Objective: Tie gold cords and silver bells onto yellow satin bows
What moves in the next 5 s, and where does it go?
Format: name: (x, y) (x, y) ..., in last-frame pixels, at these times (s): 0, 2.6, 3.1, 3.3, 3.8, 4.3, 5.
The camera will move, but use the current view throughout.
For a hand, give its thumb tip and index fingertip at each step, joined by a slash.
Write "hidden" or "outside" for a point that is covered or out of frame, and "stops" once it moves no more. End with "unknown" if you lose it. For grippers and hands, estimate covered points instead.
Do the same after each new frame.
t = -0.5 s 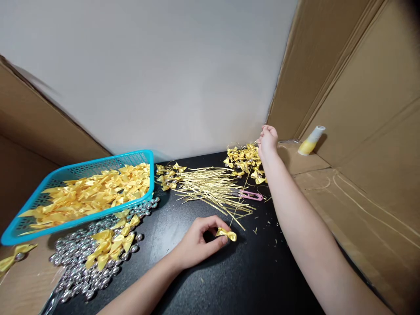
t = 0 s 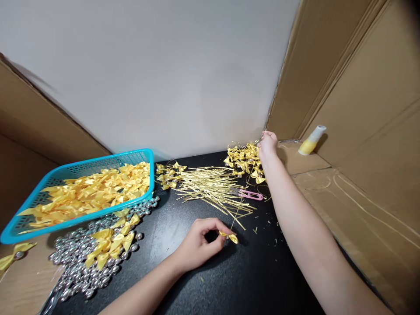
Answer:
yellow satin bow with silver bell: (230, 237) (229, 238) (229, 239) (230, 243) (212, 243) (199, 242) (211, 263)
thin gold thread with needle: (243, 192) (244, 190) (243, 191) (242, 194) (237, 189) (216, 204) (226, 207)
left hand: (227, 238)/(231, 240) (230, 230)/(231, 234) (227, 247)/(233, 231) (228, 250)/(231, 237) (214, 243)/(224, 235) (203, 265)/(207, 244) (228, 294)/(231, 269)

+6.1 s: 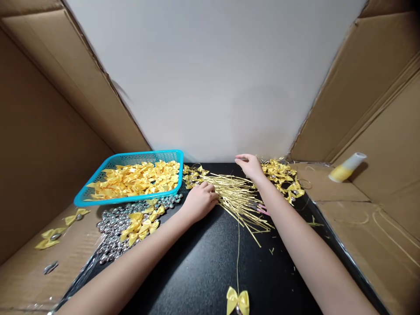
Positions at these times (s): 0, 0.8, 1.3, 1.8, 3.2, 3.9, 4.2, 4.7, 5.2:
short gold cord: hidden hidden hidden hidden (213, 175) (214, 182) (214, 186) (215, 179) (211, 172)
left hand: (217, 198)/(216, 201) (228, 199)/(228, 181) (226, 196)/(225, 199) (217, 186)/(215, 189) (206, 177)/(206, 185) (208, 186)/(203, 193) (204, 187)/(202, 195) (206, 183)/(205, 188) (205, 175)/(200, 179)
right hand: (235, 158)/(235, 157) (236, 204)/(233, 196) (239, 207)/(235, 201) (236, 202)/(239, 200) (221, 185)/(219, 177) (220, 185)/(225, 192) (221, 187)/(224, 193) (226, 183)/(224, 190) (218, 171)/(221, 170)

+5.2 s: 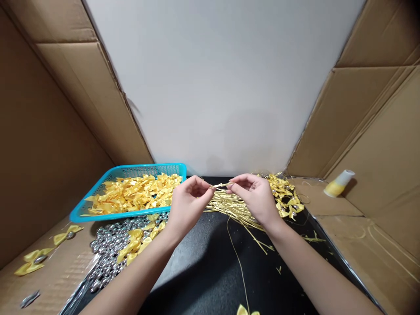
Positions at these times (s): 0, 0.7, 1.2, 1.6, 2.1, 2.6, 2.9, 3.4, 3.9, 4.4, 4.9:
short gold cord: (221, 186) (221, 189) (221, 191) (221, 194) (226, 202) (225, 203) (224, 204) (238, 222) (252, 271) (250, 277) (251, 281)
left hand: (215, 189)/(210, 192) (217, 192)/(213, 196) (213, 196)/(213, 199) (213, 198)/(214, 200) (222, 201)/(222, 204) (218, 200)/(221, 207) (218, 200)/(220, 206) (232, 221)/(232, 227) (252, 271)/(254, 282) (248, 277)/(249, 288) (249, 281)/(251, 290)
right hand: (228, 185)/(230, 184) (227, 187)/(229, 185) (228, 190)/(229, 188) (228, 190)/(229, 190) (228, 193)/(229, 192) (229, 195)/(228, 195) (229, 197)/(226, 197) (242, 221)/(240, 220) (258, 272)/(258, 275) (254, 279)/(250, 278) (255, 281)/(253, 280)

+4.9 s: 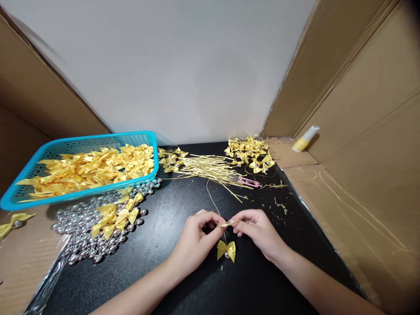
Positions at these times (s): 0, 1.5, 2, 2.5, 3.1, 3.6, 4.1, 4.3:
yellow satin bow with silver bell: (226, 250) (226, 241) (223, 234) (226, 230) stops
short gold cord: (226, 225) (229, 248) (230, 240) (232, 238) (231, 242) (230, 243) stops
left hand: (225, 225)/(227, 231) (222, 243)/(222, 246) (230, 238)/(225, 236) (227, 227)/(226, 238) (229, 232)/(225, 242) (228, 232)/(226, 246) (230, 238)/(227, 251) (228, 236)/(223, 249)
right hand: (230, 224)/(228, 224) (232, 238)/(232, 244) (231, 232)/(231, 238) (232, 229)/(232, 235) (231, 232)/(232, 237) (233, 232)/(233, 237) (230, 233)/(232, 239) (232, 229)/(236, 238)

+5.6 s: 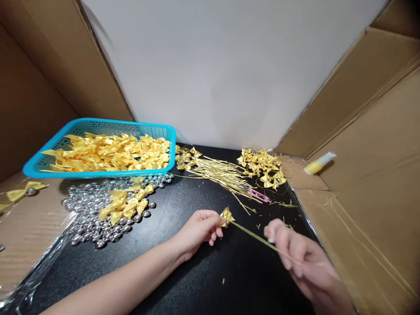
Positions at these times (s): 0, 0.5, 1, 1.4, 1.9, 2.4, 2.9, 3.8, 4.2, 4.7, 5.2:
yellow satin bow with silver bell: (226, 217) (223, 209) (220, 206) (225, 216) (213, 201) (216, 206) (221, 214) (226, 224) (227, 225) (228, 229) (228, 231)
short gold cord: hidden (216, 210) (211, 210) (216, 221) (198, 202) (203, 208) (211, 224) (212, 229) (212, 230) (214, 235) (212, 237)
thin gold thread with needle: (266, 242) (265, 235) (264, 229) (263, 225) (252, 208) (261, 227) (253, 229) (236, 228) (236, 229) (238, 230) (241, 225)
left hand: (226, 221)/(224, 229) (223, 212)/(221, 220) (219, 208)/(216, 218) (227, 218)/(218, 230) (213, 205)/(204, 218) (216, 208)/(209, 218) (225, 215)/(213, 231) (228, 223)/(219, 239) (230, 225)/(219, 240) (230, 230)/(219, 246) (230, 232)/(219, 246)

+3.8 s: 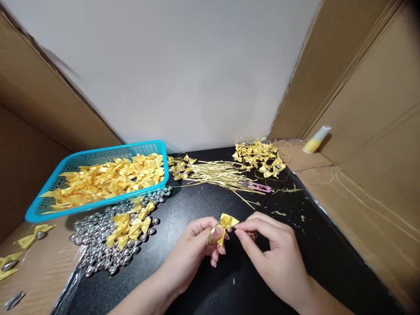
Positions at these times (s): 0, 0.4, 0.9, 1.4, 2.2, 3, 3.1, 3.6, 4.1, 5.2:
yellow satin bow with silver bell: (226, 226) (227, 228) (229, 231) (229, 233) (229, 236) (229, 242) (229, 243) (232, 241) (230, 242) (230, 236)
short gold cord: (213, 234) (213, 236) (215, 241) (214, 242) (215, 242) (211, 241) (211, 242) (214, 247) (215, 246) (212, 239)
thin gold thread with needle: (236, 228) (237, 230) (239, 230) (240, 224) (240, 225) (238, 226) (238, 226) hidden hidden (242, 245)
left hand: (227, 226)/(223, 242) (229, 227)/(223, 244) (230, 232)/(223, 250) (230, 234)/(223, 251) (230, 238)/(223, 253) (230, 243)/(232, 254) (229, 246)/(232, 256) (231, 244)/(233, 256) (232, 243)/(231, 258) (228, 238)/(226, 247)
right hand: (241, 231)/(236, 237) (242, 234)/(236, 241) (242, 234)/(238, 244) (244, 235)/(241, 245) (244, 236)/(240, 245) (235, 239)/(235, 247) (234, 240)/(235, 249) (235, 243)/(239, 250) (236, 241)/(239, 249) (237, 234)/(236, 235)

